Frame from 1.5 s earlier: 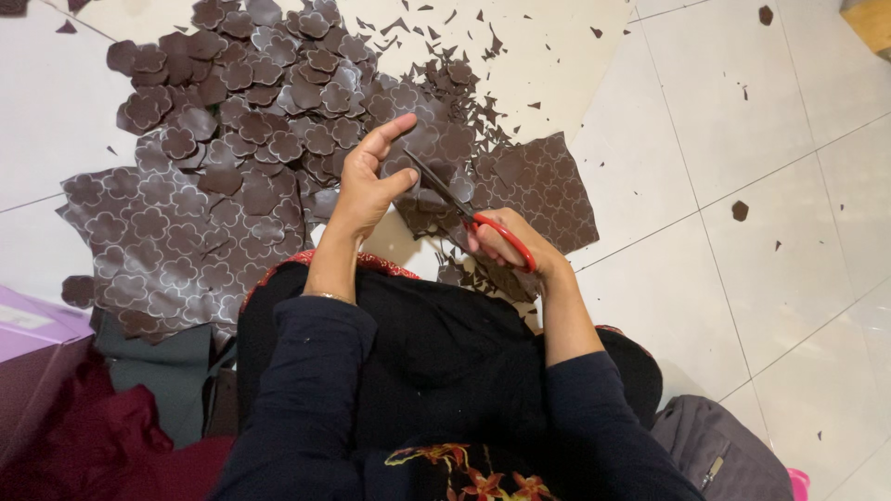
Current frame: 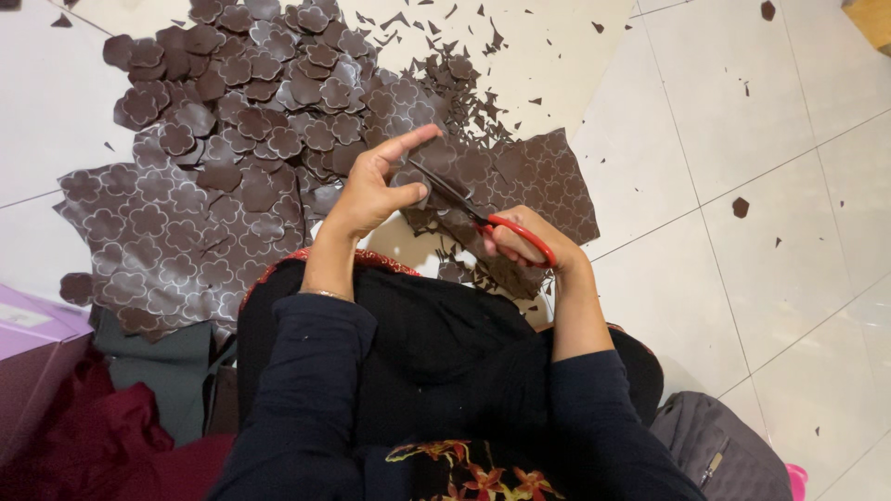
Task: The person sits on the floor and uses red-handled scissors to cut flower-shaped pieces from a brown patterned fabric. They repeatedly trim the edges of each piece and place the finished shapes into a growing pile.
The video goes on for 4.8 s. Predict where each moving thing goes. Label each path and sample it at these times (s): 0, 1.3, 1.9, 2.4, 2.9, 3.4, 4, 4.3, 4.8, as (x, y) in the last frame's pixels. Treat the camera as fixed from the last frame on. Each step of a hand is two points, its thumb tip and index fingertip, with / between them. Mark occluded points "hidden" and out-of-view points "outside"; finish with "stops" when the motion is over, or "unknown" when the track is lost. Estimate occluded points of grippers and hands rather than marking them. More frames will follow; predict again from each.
red-handled scissors: (486, 220) (486, 223) (473, 203) stops
brown fabric flower piece: (409, 180) (408, 189) (402, 153) (401, 155) (410, 160) (412, 160) (409, 158) (410, 158) (403, 153)
left hand: (422, 193)/(434, 131) (417, 206)/(437, 144) (413, 154)/(387, 126) (408, 156)/(398, 135) (425, 165)/(408, 134) (424, 166)/(408, 134) (424, 164)/(409, 132) (423, 166)/(408, 139) (418, 158)/(414, 148)
right hand: (490, 234)/(497, 252) (487, 233)/(499, 254) (472, 215)/(474, 239) (475, 212)/(453, 237) (468, 211)/(455, 234) (465, 218)/(466, 239) (461, 215)/(470, 241) (466, 215)/(477, 239) (462, 218)/(453, 215)

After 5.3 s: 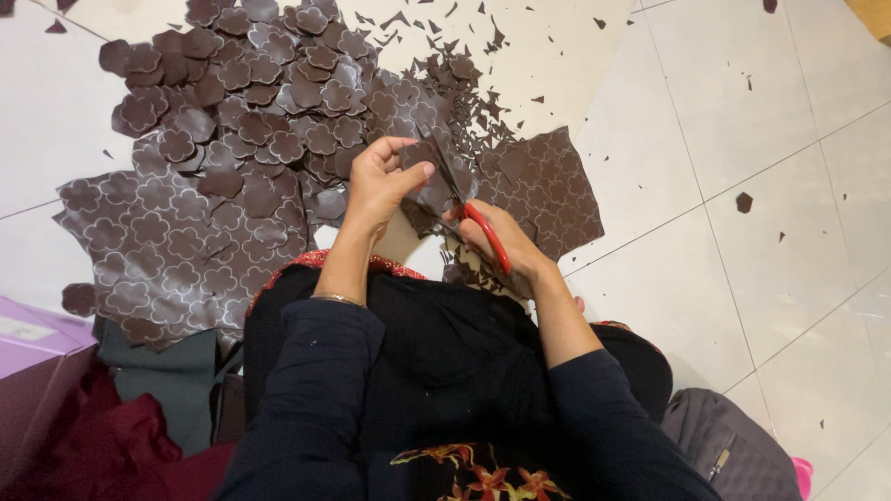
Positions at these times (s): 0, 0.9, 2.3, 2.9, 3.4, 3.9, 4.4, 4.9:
red-handled scissors: (464, 205) (459, 208) (457, 209) (473, 208) (490, 216) (478, 196) (478, 185) (491, 177)
brown fabric flower piece: (415, 157) (416, 159) (408, 160) (409, 162) (410, 168) (416, 174) (449, 200) (453, 197)
left hand: (427, 166)/(419, 146) (429, 160)/(422, 152) (421, 159)/(417, 157) (422, 164)/(416, 161) (423, 177)/(419, 172) (421, 161)/(415, 170) (450, 196)/(447, 190) (452, 207)/(454, 193)
right hand: (463, 226)/(450, 221) (464, 221)/(455, 235) (467, 219)/(464, 243) (474, 221)/(482, 240) (486, 234)/(510, 240) (466, 209)/(477, 220) (456, 203)/(460, 204) (467, 195)/(469, 194)

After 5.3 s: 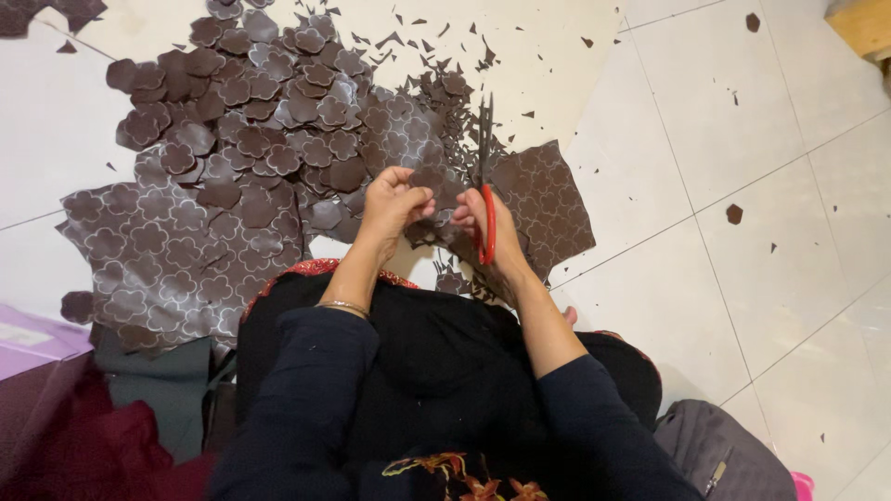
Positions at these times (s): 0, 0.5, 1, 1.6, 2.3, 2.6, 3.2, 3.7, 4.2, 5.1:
red-handled scissors: (484, 188) (447, 210) (441, 213) (443, 214) (449, 214) (446, 216) (445, 218) (446, 219) (448, 217) (461, 207)
brown fabric flower piece: (423, 185) (407, 169) (413, 170) (414, 178) (412, 176) (404, 170) (399, 168) (398, 168) (410, 171) (411, 172)
left hand: (429, 185)/(419, 170) (415, 171)/(408, 159) (422, 173)/(412, 165) (426, 177)/(423, 172) (425, 180)/(420, 171) (414, 169)/(412, 168) (412, 165)/(408, 165) (410, 167)/(407, 165) (421, 175)/(418, 174) (416, 174)/(417, 170)
right hand: (472, 191)/(461, 197) (447, 214)/(428, 230) (441, 222)/(426, 236) (446, 221)/(428, 238) (454, 221)/(440, 244) (449, 224)/(429, 239) (451, 225)/(442, 248) (453, 224)/(451, 252) (446, 232)/(430, 233) (461, 211)/(445, 231)

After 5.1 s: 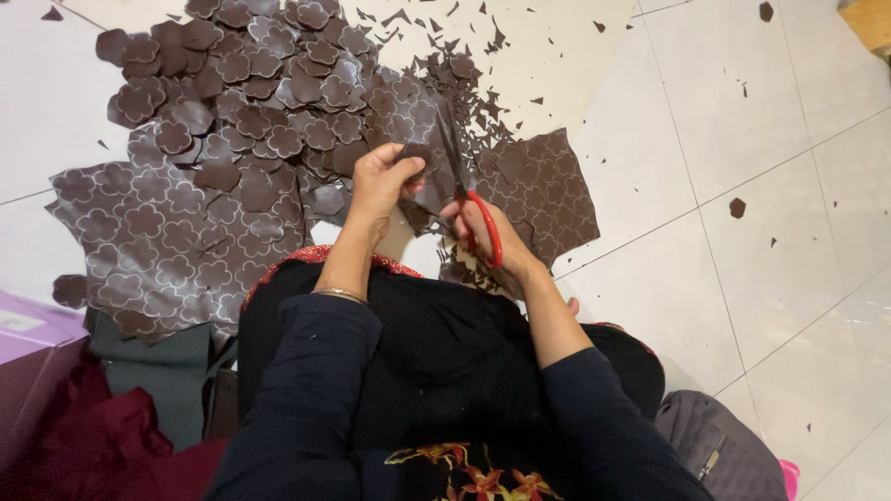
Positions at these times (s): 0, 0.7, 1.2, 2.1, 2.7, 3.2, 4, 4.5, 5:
red-handled scissors: (465, 195) (460, 201) (465, 204) (466, 201) (493, 175) (496, 172) (498, 167) (508, 162) (492, 165)
brown fabric flower piece: (415, 157) (415, 156) (414, 158) (420, 159) (425, 160) (227, 114) hidden hidden hidden
brown patterned fabric scrap: hidden hidden hidden hidden (449, 184) (449, 184) (449, 184) (453, 176) (457, 164)
left hand: (420, 159)/(421, 156) (425, 162)/(422, 160) (423, 163)/(420, 161) (420, 157)/(422, 160) (398, 142)/(428, 153) (286, 125)/(245, 132) (428, 203)/(440, 182) (437, 164)/(436, 164) (436, 158)/(444, 155)
right hand: (466, 199)/(448, 219) (459, 215)/(450, 225) (468, 211)/(457, 235) (470, 206)/(453, 230) (499, 175)/(471, 201) (502, 174)/(472, 198) (509, 166)/(475, 193) (512, 163)/(480, 189) (475, 185)/(480, 177)

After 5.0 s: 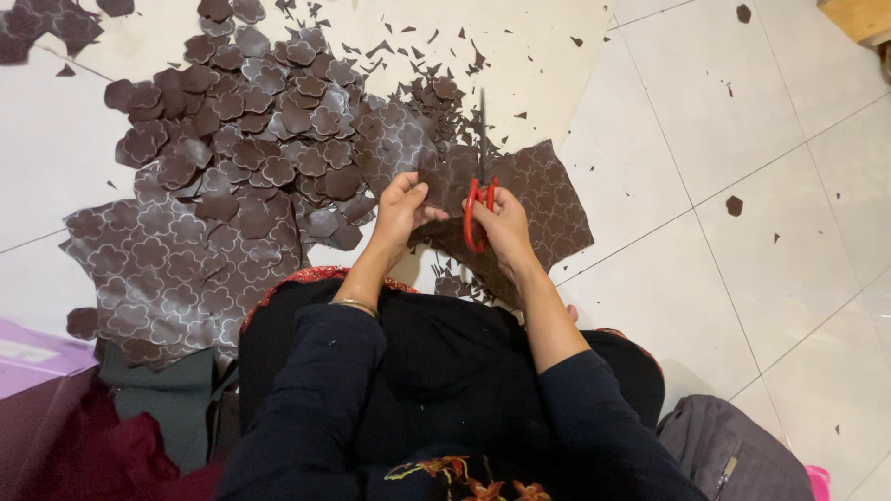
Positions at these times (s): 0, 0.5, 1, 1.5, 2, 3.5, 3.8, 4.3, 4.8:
red-handled scissors: (483, 180) (486, 178) (462, 210) (461, 218) (465, 218) (481, 221) (475, 225) (467, 225) (458, 227)
brown patterned fabric scrap: (445, 181) (442, 179) (394, 149) (402, 153) (407, 159) (409, 165) (403, 169) (394, 171) (391, 171)
left hand: (428, 177)/(435, 174) (429, 185)/(432, 178) (391, 146)/(393, 146) (399, 146)/(400, 142) (407, 154)/(408, 153) (416, 171)/(415, 157) (409, 171)/(411, 152) (408, 176)/(408, 146) (405, 178)/(393, 141)
right hand: (468, 200)/(473, 192) (465, 200)/(477, 195) (455, 225)/(454, 233) (461, 230)/(458, 250) (464, 227)/(465, 251) (476, 234)/(485, 251) (467, 240)/(482, 254) (461, 239)/(468, 256) (452, 239)/(461, 259)

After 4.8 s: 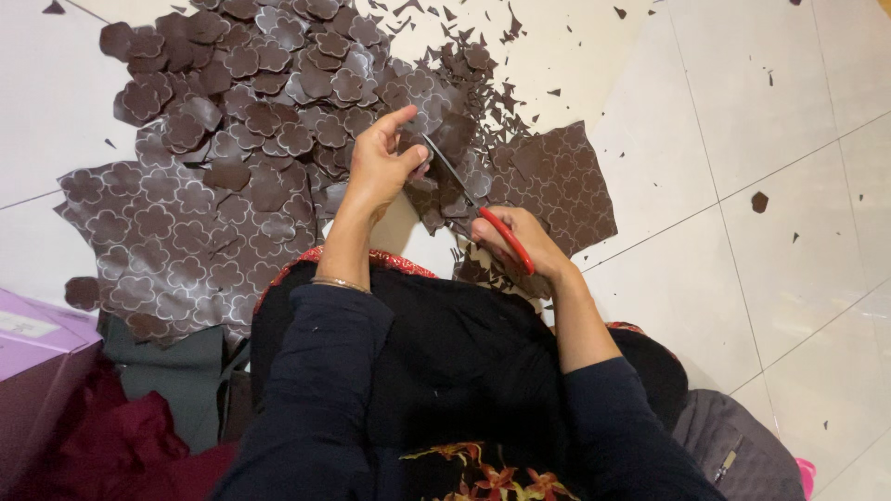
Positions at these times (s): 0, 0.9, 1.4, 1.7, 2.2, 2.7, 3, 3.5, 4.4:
brown patterned fabric scrap: (414, 145) (411, 138) (415, 142) (425, 145) (441, 152) (441, 150) (441, 148) (438, 149) (434, 146)
left hand: (425, 153)/(414, 110) (424, 149)/(412, 108) (429, 147)/(425, 133) (440, 154)/(437, 135) (452, 158)/(443, 152) (450, 157)/(446, 150) (452, 157)/(446, 148) (449, 155)/(443, 147) (440, 150)/(434, 140)
right hand: (473, 222)/(479, 242) (476, 209)/(489, 245) (479, 206)/(473, 214) (470, 216)/(468, 214) (468, 214)/(460, 214) (482, 205)/(472, 227) (478, 205)/(475, 229) (477, 210)/(464, 220) (478, 198)/(462, 212)

